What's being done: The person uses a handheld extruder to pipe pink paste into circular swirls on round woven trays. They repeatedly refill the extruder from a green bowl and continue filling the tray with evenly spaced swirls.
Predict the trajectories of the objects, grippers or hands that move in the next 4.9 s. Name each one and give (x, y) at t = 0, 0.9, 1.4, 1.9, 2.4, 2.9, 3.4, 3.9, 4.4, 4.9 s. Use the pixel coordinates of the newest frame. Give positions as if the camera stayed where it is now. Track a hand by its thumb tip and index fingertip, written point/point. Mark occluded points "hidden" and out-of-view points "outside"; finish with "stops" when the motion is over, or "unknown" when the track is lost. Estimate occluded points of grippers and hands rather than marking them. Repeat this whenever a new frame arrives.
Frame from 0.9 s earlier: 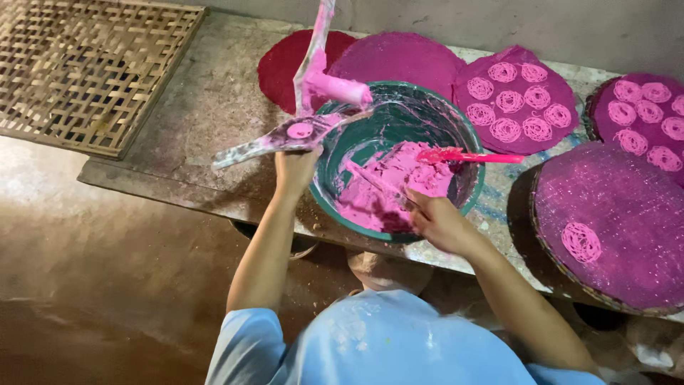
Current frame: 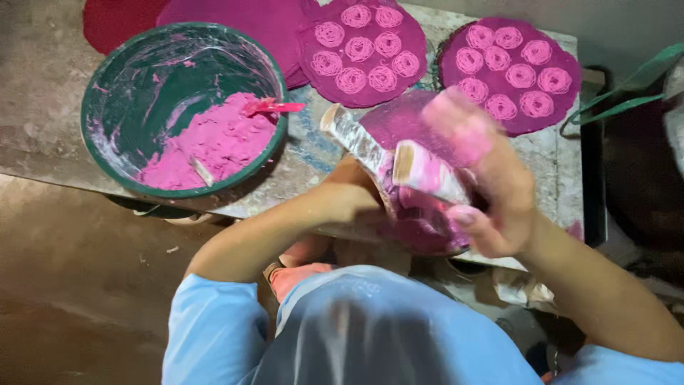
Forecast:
wooden handheld paste extruder: (404, 176) (549, 220) (401, 210) (416, 173) (407, 159) (409, 151) (418, 151) (417, 147) (415, 122) (419, 109)
left hand: (403, 212)/(418, 175) (350, 151)/(351, 135) (324, 117)/(374, 108) (345, 109)/(359, 99) (339, 94)/(352, 94) (343, 85)/(369, 85) (375, 180)/(364, 152) (349, 81)/(383, 72) (355, 68)/(365, 71) (359, 52)/(373, 53)
right hand: (455, 212)/(453, 125) (530, 286)/(523, 253) (462, 261)/(449, 283) (467, 196)/(444, 222) (449, 186)/(443, 215) (457, 174)/(448, 198) (463, 174)/(444, 184) (465, 172)/(443, 197) (456, 137)/(454, 167) (460, 126)/(459, 155)

